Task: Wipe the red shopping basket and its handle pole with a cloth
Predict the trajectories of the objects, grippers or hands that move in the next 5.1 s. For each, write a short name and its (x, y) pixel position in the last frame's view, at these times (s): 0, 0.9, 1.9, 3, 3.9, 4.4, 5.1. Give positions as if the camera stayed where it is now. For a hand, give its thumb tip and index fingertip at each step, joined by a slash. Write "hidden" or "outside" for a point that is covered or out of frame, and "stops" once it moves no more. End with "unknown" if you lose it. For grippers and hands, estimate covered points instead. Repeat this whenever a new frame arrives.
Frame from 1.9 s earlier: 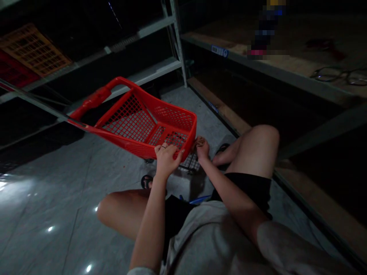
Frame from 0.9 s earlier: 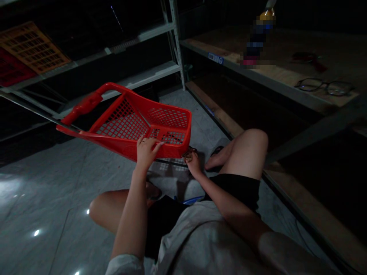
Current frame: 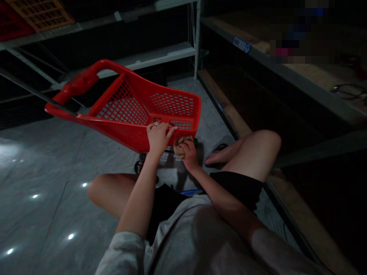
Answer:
red shopping basket cart with handle pole: (143, 115) (145, 117) (147, 118) (149, 120) (149, 120) (156, 120) (158, 120)
beige cloth: (181, 145) (196, 121) (184, 142) (175, 138) (181, 142) (185, 145) (184, 136)
left hand: (175, 127)/(171, 131) (185, 122)/(184, 124) (161, 125)/(155, 127) (161, 126)/(155, 128) (163, 127)/(157, 128) (180, 129)/(178, 121) (152, 131)/(155, 128)
right hand: (182, 151)/(179, 146) (194, 131)/(193, 126) (184, 144)/(182, 141) (176, 144)/(173, 140) unknown

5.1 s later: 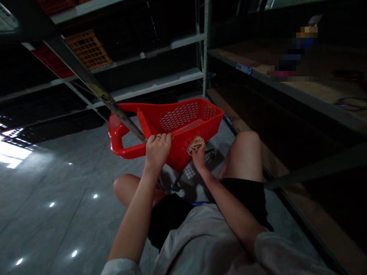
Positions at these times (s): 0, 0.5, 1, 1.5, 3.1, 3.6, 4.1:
beige cloth: (195, 145) (183, 139) (192, 135) (157, 143) (180, 159) (206, 140) (185, 150)
left hand: (169, 139)/(170, 137) (170, 139)/(171, 136) (173, 139)/(176, 134) (147, 143)/(146, 144) (177, 135)/(180, 126) (176, 136)/(176, 133) (177, 134)/(176, 129)
right hand: (194, 149)/(198, 139) (181, 144)/(182, 139) (192, 137)/(195, 133) (152, 148)/(151, 135) (179, 159)/(176, 156) (204, 144)/(204, 140) (184, 150)/(183, 144)

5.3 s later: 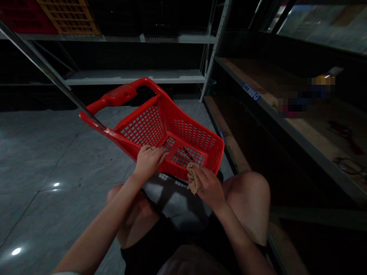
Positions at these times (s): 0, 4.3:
red shopping basket cart with handle pole: (164, 136) (157, 156)
beige cloth: (193, 178) (193, 206)
left hand: (167, 154)/(162, 158) (173, 208)/(168, 216)
right hand: (198, 180)/(191, 169) (202, 205)/(195, 214)

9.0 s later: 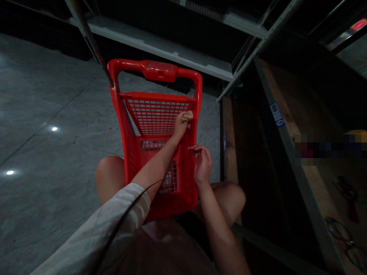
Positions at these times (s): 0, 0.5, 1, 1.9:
beige cloth: (187, 117) (186, 142) (181, 160) (177, 197)
left hand: (189, 119)/(189, 115) (188, 131)/(190, 130) (186, 148)/(185, 146) (182, 197)/(183, 197)
right hand: (202, 149)/(196, 151) (205, 150)/(198, 151) (205, 160)/(200, 159) (205, 169)/(201, 167)

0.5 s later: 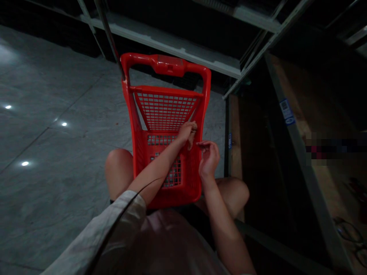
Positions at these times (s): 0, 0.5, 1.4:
beige cloth: (192, 137) (186, 155) (182, 189)
left hand: (194, 126)/(196, 126) (192, 143)/(190, 142) (187, 189)/(188, 189)
right hand: (211, 144)/(204, 145) (211, 154)/(206, 153) (211, 163)/(207, 160)

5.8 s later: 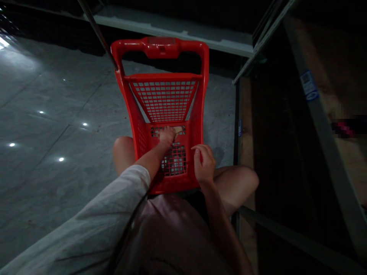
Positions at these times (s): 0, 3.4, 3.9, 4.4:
red shopping basket cart with handle pole: (167, 124) (170, 124) (169, 122) (175, 119)
beige cloth: (176, 131) (155, 136) (141, 95) (178, 148)
left hand: (174, 139)/(172, 135) (152, 138)/(149, 135) (130, 88)/(135, 89) (173, 145)/(177, 143)
right hand: (199, 149)/(192, 150) (178, 147)/(175, 146) (181, 146)/(180, 146) (184, 143)/(186, 135)

